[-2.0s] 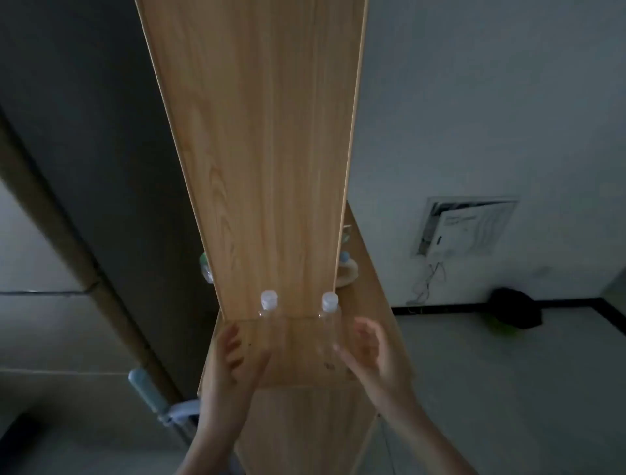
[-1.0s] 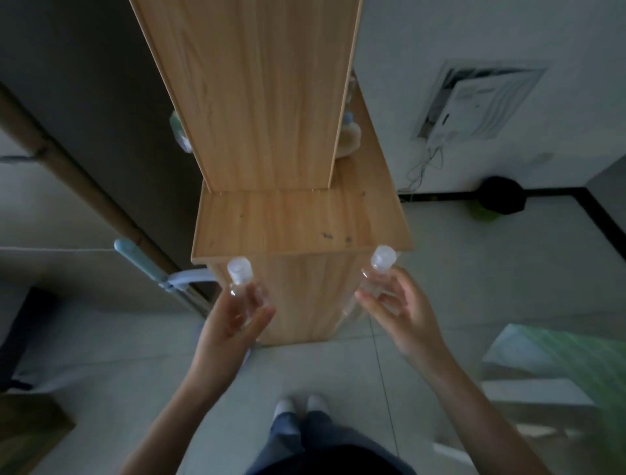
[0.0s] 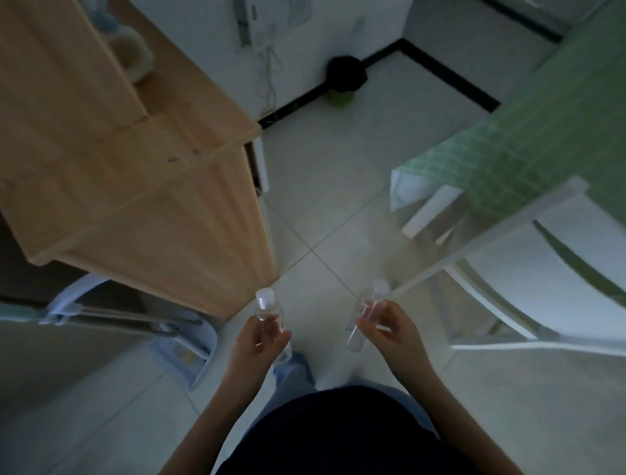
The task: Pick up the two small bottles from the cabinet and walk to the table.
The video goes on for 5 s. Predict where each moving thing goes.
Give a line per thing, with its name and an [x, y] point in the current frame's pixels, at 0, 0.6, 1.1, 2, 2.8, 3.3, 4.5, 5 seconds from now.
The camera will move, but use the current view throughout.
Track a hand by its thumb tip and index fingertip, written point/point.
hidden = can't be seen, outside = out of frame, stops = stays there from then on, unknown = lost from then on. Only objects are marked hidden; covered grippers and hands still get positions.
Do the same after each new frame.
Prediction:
small clear plastic bottle: [273, 329] [451, 468] outside outside outside outside outside outside
small clear plastic bottle: [365, 318] outside outside outside outside outside outside outside
small white bottle cap: [265, 297] [472, 434] outside outside outside outside outside outside
small white bottle cap: [379, 288] outside outside outside outside outside outside outside
left hand: [284, 334]/[280, 326] outside/[456, 465] outside outside outside outside outside outside
right hand: [358, 322]/[367, 320] outside outside outside outside outside outside outside

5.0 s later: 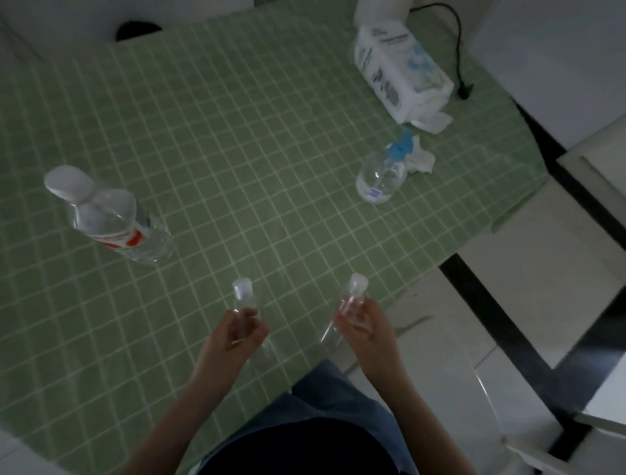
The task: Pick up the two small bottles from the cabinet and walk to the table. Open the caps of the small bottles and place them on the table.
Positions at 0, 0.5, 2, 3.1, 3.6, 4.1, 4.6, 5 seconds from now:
small clear plastic bottle: [251, 323] [277, 283] [287, 219] [333, 240] stops
small clear plastic bottle: [342, 315] [363, 240] [374, 221] [414, 275] [415, 279] [405, 281] [402, 280] [375, 254]
small white bottle cap: [243, 288] [266, 249] [290, 200] [323, 219] stops
small white bottle cap: [357, 284] [354, 222] [350, 182] [386, 230] [382, 231] [376, 235] [375, 234] [373, 216]
left hand: [263, 327]/[260, 317] [291, 284]/[287, 280] [308, 222]/[283, 210] [398, 265]/[375, 257] [395, 267]/[372, 254] [388, 271]/[362, 255] [384, 272]/[358, 253] [355, 239]/[348, 230]
right hand: [332, 316]/[339, 308] [344, 258]/[345, 245] [352, 217]/[338, 199] [380, 237]/[375, 235] [375, 235]/[375, 238] [370, 244]/[365, 243] [370, 243]/[366, 243] [366, 221]/[368, 208]

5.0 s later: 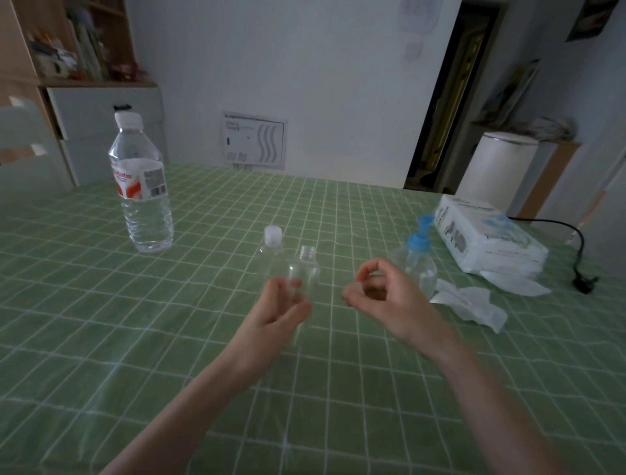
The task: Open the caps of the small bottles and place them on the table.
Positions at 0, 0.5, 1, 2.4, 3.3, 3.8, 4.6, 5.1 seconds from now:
small clear plastic bottle: [271, 266] [271, 266] [271, 266] [288, 313] [284, 323] [279, 328] [280, 324] [252, 301]
small clear plastic bottle: [299, 289] [318, 275] [320, 266] stops
small white bottle cap: [273, 235] [273, 235] [273, 235] [318, 281] [320, 293] [313, 302] [318, 302] [313, 305]
small white bottle cap: [352, 292] [340, 303] [337, 295] hidden hidden hidden hidden hidden
left hand: [308, 299]/[307, 287] [328, 286]/[313, 263] [332, 277]/[312, 254] [306, 328]/[291, 308] [308, 347]/[286, 328] [302, 351]/[281, 334] [305, 348]/[291, 333] [275, 312]/[270, 307]
right hand: [338, 291]/[349, 278] [328, 304]/[335, 289] [327, 298]/[332, 278] [301, 277]/[308, 270] [297, 291]/[312, 303] [294, 312]/[296, 303] [311, 315]/[300, 297] [296, 309]/[306, 292]

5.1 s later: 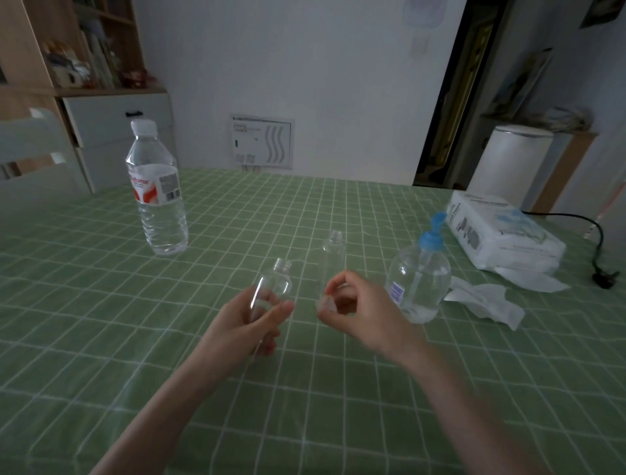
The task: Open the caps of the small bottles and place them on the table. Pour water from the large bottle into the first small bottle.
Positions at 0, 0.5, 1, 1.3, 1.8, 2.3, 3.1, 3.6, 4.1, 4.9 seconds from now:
small clear plastic bottle: [269, 302] [271, 307] [300, 301] [388, 280] [420, 263] [418, 259] [417, 265] [419, 260] stops
small white bottle cap: [328, 305] [312, 319] stops
left hand: [291, 312]/[286, 307] [291, 316]/[285, 311] [309, 305]/[310, 303] [401, 287]/[390, 280] [428, 266]/[423, 261] [431, 258]/[423, 257] [426, 265]/[422, 262] [432, 260]/[424, 258] stops
right hand: [310, 309]/[320, 292] [301, 323]/[301, 307] [341, 310]/[335, 295] [433, 286]/[425, 283] [454, 191]/[441, 207] [407, 184]/[400, 227] [409, 211]/[402, 233] [402, 175]/[398, 217] [400, 184]/[395, 228] [397, 191]/[395, 227]

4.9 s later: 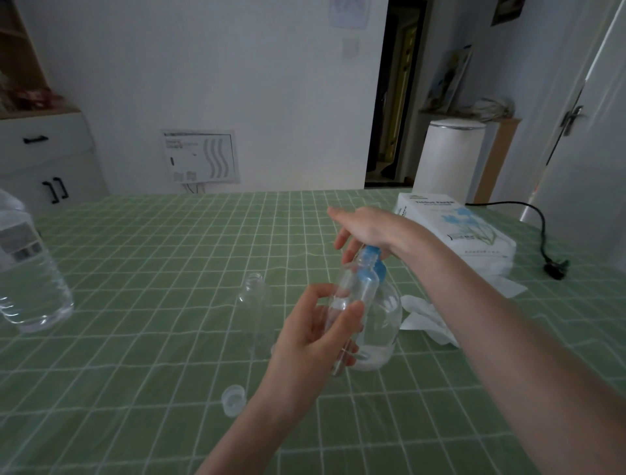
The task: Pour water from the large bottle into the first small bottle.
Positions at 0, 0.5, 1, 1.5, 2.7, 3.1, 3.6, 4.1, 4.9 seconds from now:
right hand: [328, 209]/[334, 250] [325, 208]/[334, 242] [325, 226]/[336, 252] [329, 223]/[335, 251] [328, 230]/[334, 241] [331, 239]/[337, 244] stops

